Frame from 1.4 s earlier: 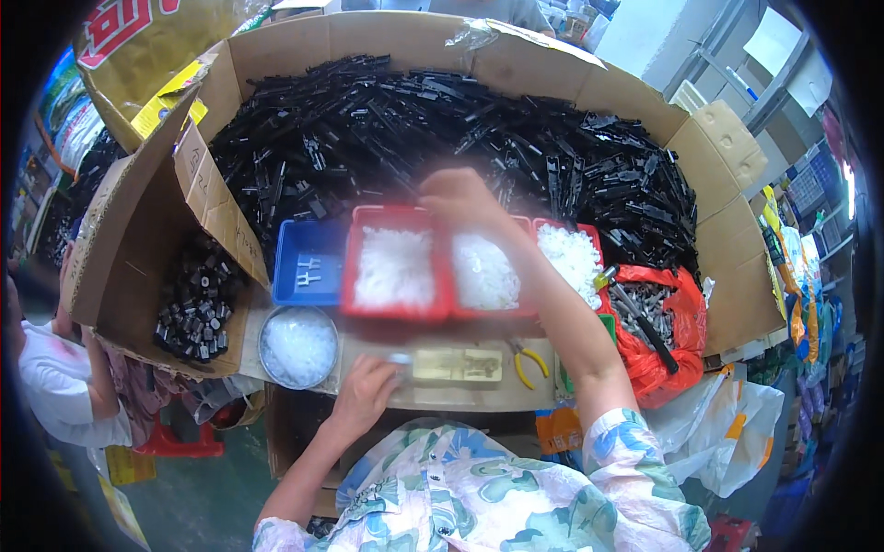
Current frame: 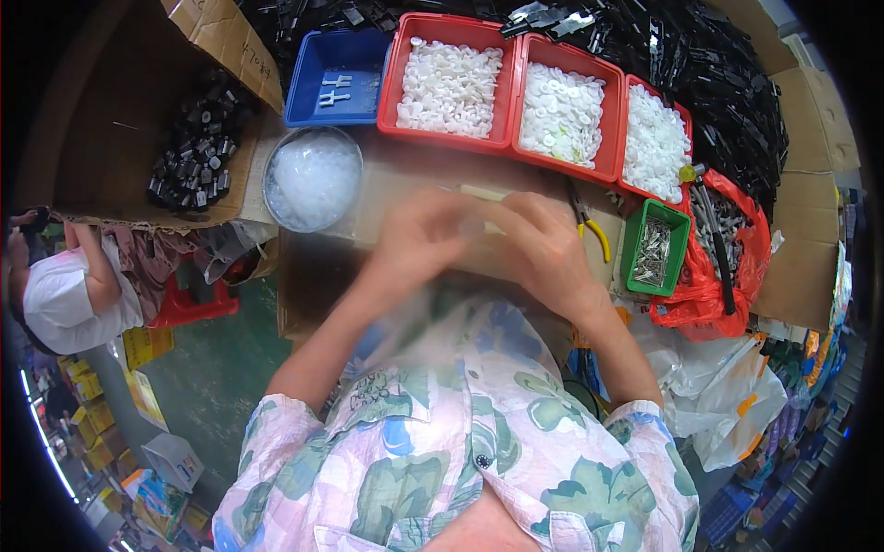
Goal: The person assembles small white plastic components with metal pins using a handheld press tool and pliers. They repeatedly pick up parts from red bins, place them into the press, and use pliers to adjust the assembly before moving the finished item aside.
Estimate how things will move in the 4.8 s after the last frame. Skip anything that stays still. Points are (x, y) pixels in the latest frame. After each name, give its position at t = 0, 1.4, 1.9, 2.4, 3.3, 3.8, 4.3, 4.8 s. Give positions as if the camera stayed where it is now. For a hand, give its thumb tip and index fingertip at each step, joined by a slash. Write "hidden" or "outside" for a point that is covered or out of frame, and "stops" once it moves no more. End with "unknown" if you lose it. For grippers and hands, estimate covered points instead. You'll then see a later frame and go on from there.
small white plastic gear: hidden hidden hidden hidden hidden (490, 101) (470, 85) (533, 186)
small metal pin: hidden hidden hidden hidden hidden (634, 234) (564, 198) (548, 185)
left hand: (471, 239)/(475, 200) (468, 201)/(463, 197) (461, 178)/(459, 165) (442, 130)/(431, 126) (456, 97)/(456, 85) (487, 104)/(485, 103) (468, 87)/(465, 82) (526, 182)/(528, 185)
right hand: (499, 242)/(489, 210) (491, 223)/(490, 200) (651, 245)/(657, 233) (649, 244)/(650, 240) (654, 252)/(657, 249) (639, 236)/(640, 232) (574, 195)/(573, 190) (553, 187)/(556, 180)

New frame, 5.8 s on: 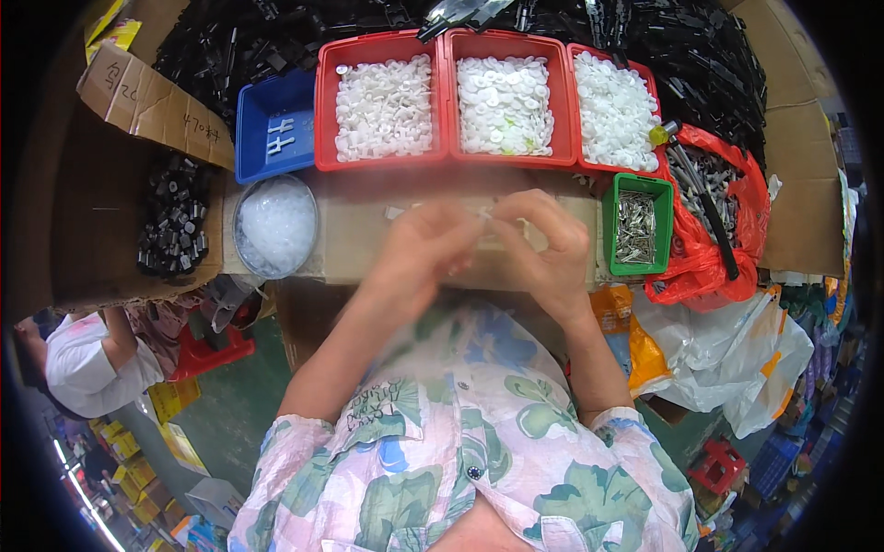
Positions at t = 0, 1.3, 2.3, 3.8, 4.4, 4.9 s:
small white plastic gear: hidden hidden hidden (542, 220) (546, 222) (524, 227)
small metal pin: hidden hidden hidden (549, 224) (551, 226) (527, 229)
left hand: (473, 222)/(470, 226) (453, 250)/(454, 231) (477, 122)/(476, 121) (536, 218)/(531, 217) (537, 218)/(534, 220) (514, 216)/(515, 211)
right hand: (495, 225)/(501, 214) (493, 217)/(496, 208) (633, 221)/(634, 214) (552, 234)/(557, 225) (553, 235)/(557, 225) (532, 236)/(539, 224)

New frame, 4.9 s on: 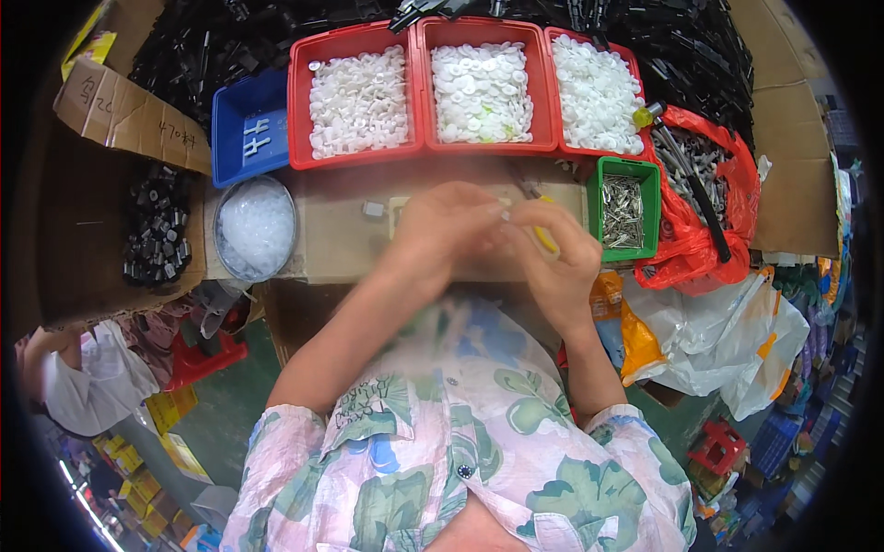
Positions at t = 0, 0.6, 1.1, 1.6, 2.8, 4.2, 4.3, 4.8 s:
small white plastic gear: hidden hidden hidden hidden hidden (550, 201) (553, 205) (530, 214)
small metal pin: hidden hidden hidden hidden hidden (561, 207) (558, 210) (532, 217)
left hand: (493, 205)/(494, 200) (427, 252)/(430, 238) (432, 251)/(442, 230) (432, 248)/(438, 228) (601, 143)/(600, 137) (532, 193)/(539, 195) (533, 197)/(541, 198) (519, 205)/(518, 202)
right hand: (513, 224)/(519, 212) (456, 219)/(459, 213) (456, 220)/(458, 215) (458, 229)/(448, 209) (629, 219)/(632, 214) (560, 214)/(575, 206) (555, 216)/(570, 207) (534, 221)/(542, 211)

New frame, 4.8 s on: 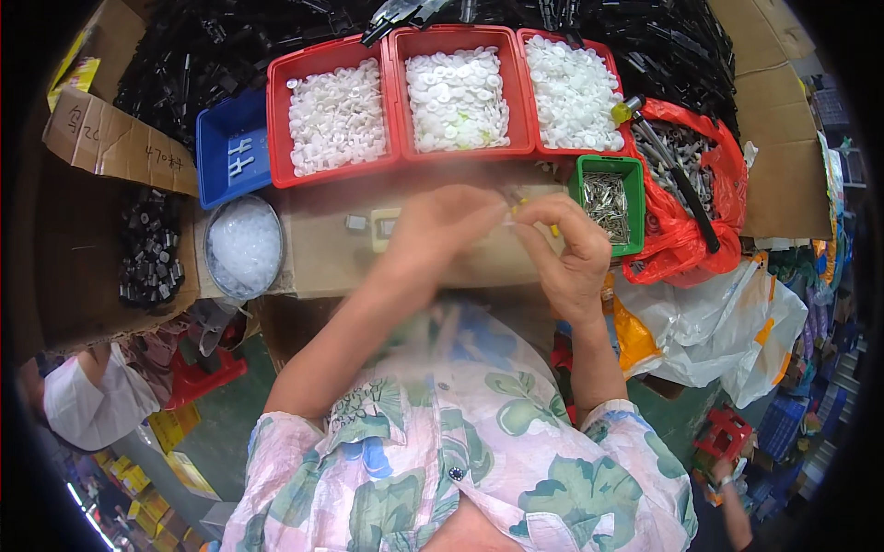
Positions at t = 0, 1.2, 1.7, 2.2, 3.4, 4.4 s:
white cross-shaped plastic stem: (239, 148) (239, 148) (239, 148) (239, 148) (229, 132) (316, 203)
left hand: (496, 211)/(497, 208) (425, 266)/(433, 237) (422, 260)/(428, 234) (417, 266)/(421, 233) (230, 136)/(225, 127) (296, 206)/(298, 188)
right hand: (513, 226)/(520, 215) (446, 229)/(445, 221) (455, 243)/(443, 225) (693, 160)/(699, 161) (702, 144)/(705, 139) (513, 209)/(508, 193)

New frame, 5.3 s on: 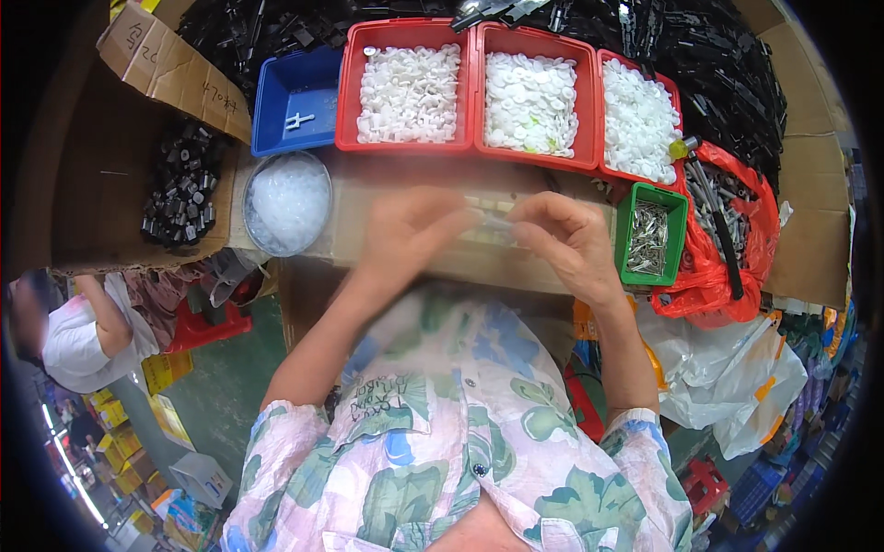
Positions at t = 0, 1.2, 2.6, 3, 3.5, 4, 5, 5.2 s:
small mallet with yellow head and black handle: (717, 214) (717, 214) (717, 214) (717, 214) (717, 214) (717, 214) (679, 207) (587, 257)
long black plastic housing cover: hidden hidden outside (543, 144) (489, 214) (479, 216) (496, 221) (496, 221)
left hand: (469, 220)/(466, 201) (491, 225)/(495, 214) (498, 202)/(502, 175) (473, 170)/(481, 166) (445, 186)/(450, 178) (422, 188)/(424, 173) (477, 241)/(487, 222) (479, 242)/(491, 222)
right hand: (512, 231)/(509, 223) (524, 226)/(542, 213) outside (574, 144)/(587, 118) (518, 233)/(527, 204) (503, 235)/(509, 208) (671, 202)/(675, 181) (581, 251)/(583, 225)

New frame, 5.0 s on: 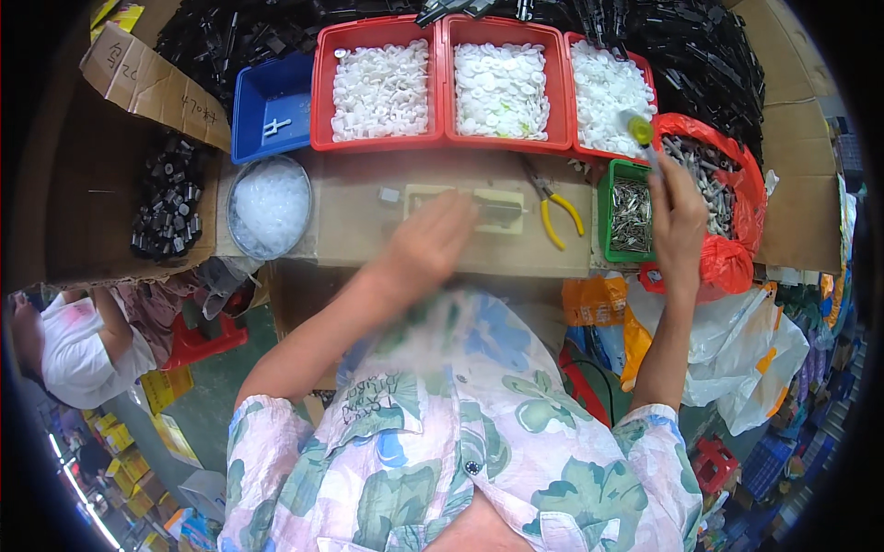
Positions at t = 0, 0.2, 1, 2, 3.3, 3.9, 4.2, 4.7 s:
small mallet with yellow head and black handle: (660, 182) (569, 238) (566, 255) (523, 237) (672, 158) stops
yellow-handled pliers: (551, 203) (551, 203) (551, 203) (551, 203) (551, 203) (557, 207) (555, 209) (526, 234)
long black plastic housing base: (478, 213) (478, 213) (478, 213) (478, 213) (478, 213) (444, 212) (420, 190) (455, 226)
long black plastic housing cover: (478, 208) (478, 208) (478, 208) (478, 208) (478, 208) (452, 211) (430, 188) (460, 222)
left hand: (458, 230)/(467, 211) (461, 231)/(471, 210) (462, 232)/(473, 209) (479, 259)/(487, 234) (460, 216)/(477, 181) (461, 227)/(460, 204) (446, 213)/(450, 183) (475, 222)/(472, 205)
right hand: (652, 178)/(655, 156) (563, 232)/(563, 206) (553, 246)/(551, 206) (507, 232)/(497, 181) (654, 140)/(663, 117) (559, 238)/(564, 220) (572, 227)/(568, 215) (546, 253)/(536, 233)

